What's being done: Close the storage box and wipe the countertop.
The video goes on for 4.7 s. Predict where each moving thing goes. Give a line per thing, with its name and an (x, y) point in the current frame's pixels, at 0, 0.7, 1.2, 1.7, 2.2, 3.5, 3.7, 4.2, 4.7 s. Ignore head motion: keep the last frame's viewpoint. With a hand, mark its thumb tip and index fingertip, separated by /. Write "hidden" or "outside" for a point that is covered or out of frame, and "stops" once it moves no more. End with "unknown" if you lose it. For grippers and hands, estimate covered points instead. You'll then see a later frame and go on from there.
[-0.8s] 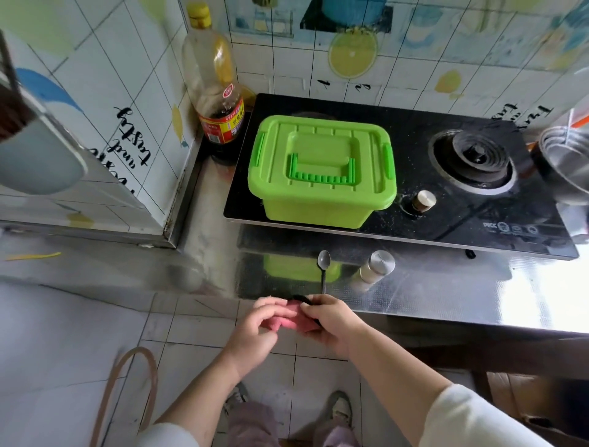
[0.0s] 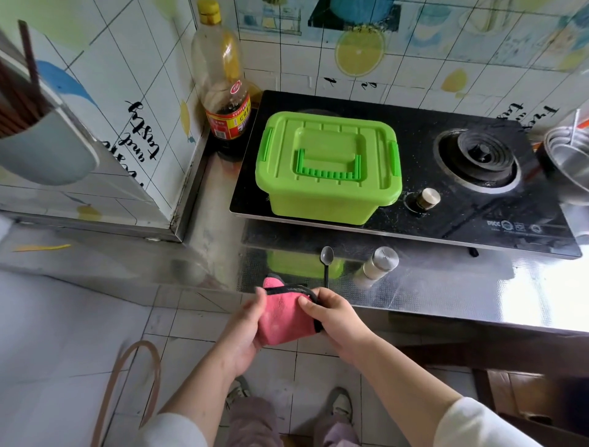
pink cloth with black trim: (286, 313) (300, 306) (301, 305) (287, 293) (271, 262) stops
glass shaker with metal lid: (379, 264) (379, 264) (379, 264) (379, 264) (379, 264) (379, 264) (379, 264) (379, 263) (343, 259)
left hand: (264, 283)/(286, 294) (276, 317)/(287, 304) (275, 333)/(281, 283) (277, 289)/(260, 257) (260, 257)/(255, 229) (295, 271)/(295, 250) (314, 275)/(322, 258) (292, 281)/(285, 255) (288, 277)/(289, 254)
right hand: (298, 300)/(304, 305) (312, 288)/(311, 289) (309, 289)/(315, 290) (297, 281)/(302, 267) (290, 257)/(300, 250) (320, 275)/(322, 266) (339, 267)/(336, 258) (373, 268)/(389, 245) (339, 262)/(348, 239)

